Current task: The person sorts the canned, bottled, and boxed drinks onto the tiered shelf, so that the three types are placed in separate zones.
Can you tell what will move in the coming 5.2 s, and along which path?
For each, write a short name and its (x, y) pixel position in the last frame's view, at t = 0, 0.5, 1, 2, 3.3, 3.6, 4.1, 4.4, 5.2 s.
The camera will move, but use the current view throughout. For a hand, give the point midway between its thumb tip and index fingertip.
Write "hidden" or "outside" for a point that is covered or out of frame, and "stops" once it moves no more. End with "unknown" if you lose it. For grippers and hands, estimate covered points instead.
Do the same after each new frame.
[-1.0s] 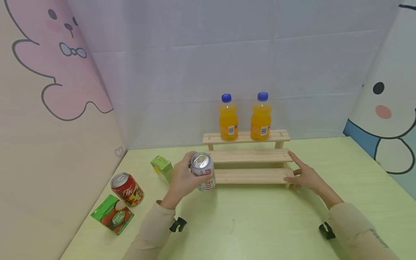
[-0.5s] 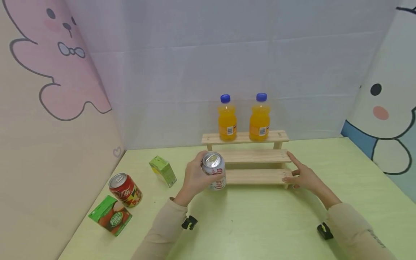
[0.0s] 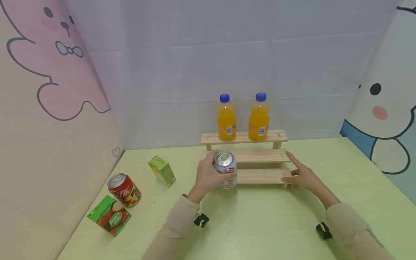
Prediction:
silver Coca-Cola can: (226, 170) (239, 162) (249, 155) (257, 147) stops
left hand: (229, 163) (241, 154) (251, 148) (258, 139) (252, 142) (244, 147) (234, 156) (228, 163) (203, 170)

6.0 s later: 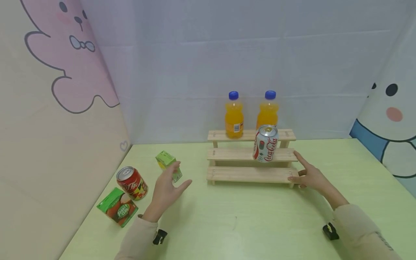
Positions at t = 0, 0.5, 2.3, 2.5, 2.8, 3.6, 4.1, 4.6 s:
red cola can: (133, 183) (133, 183) (133, 183) (134, 183) (134, 183) (132, 179) (136, 176) (142, 175)
left hand: (184, 172) (166, 169) (125, 171) (126, 173) (128, 176) (125, 172) (130, 168) (136, 167)

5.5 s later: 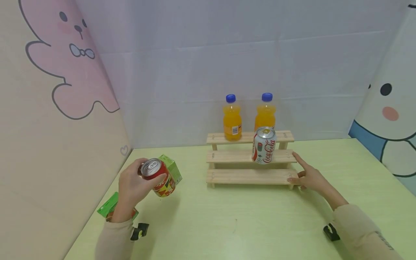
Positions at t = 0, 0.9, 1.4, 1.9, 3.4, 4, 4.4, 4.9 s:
red cola can: (158, 178) (184, 170) (196, 163) (208, 159) (227, 147) stops
left hand: (155, 169) (184, 162) (195, 155) (207, 152) (228, 137) (227, 134) (217, 147) (206, 156)

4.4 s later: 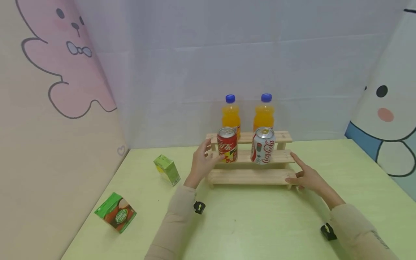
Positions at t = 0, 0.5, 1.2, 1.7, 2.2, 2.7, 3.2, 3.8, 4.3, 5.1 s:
light green and yellow drink carton: (168, 170) (168, 170) (168, 170) (168, 170) (168, 170) (168, 171) (169, 171) (173, 172) (181, 173) (197, 169)
left hand: (216, 147) (205, 156) (184, 165) (163, 165) (159, 167) (161, 166) (165, 164) (169, 164) (177, 164) (193, 162)

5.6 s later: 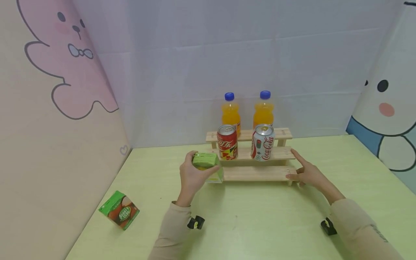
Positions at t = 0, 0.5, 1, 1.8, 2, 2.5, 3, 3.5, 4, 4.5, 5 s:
light green and yellow drink carton: (208, 167) (226, 169) (246, 168) (260, 167) (260, 167) (265, 164) stops
left hand: (208, 159) (227, 160) (248, 161) (258, 160) (257, 161) (261, 158) (258, 160) (251, 171) (244, 180) (228, 189) (208, 189)

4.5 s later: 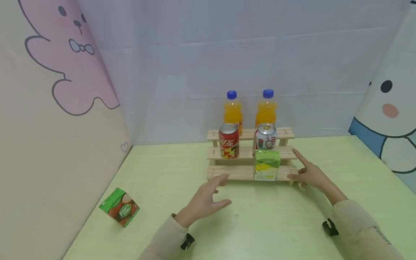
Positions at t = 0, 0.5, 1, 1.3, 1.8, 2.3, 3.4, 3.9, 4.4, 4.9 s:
green and red juice carton: (120, 207) (120, 207) (120, 207) (120, 207) (120, 207) (120, 207) (120, 207) (121, 207) (120, 207) (126, 200)
left hand: (229, 188) (209, 188) (189, 182) (177, 180) (152, 177) (134, 180) (115, 191) (112, 206) (112, 204) (115, 197)

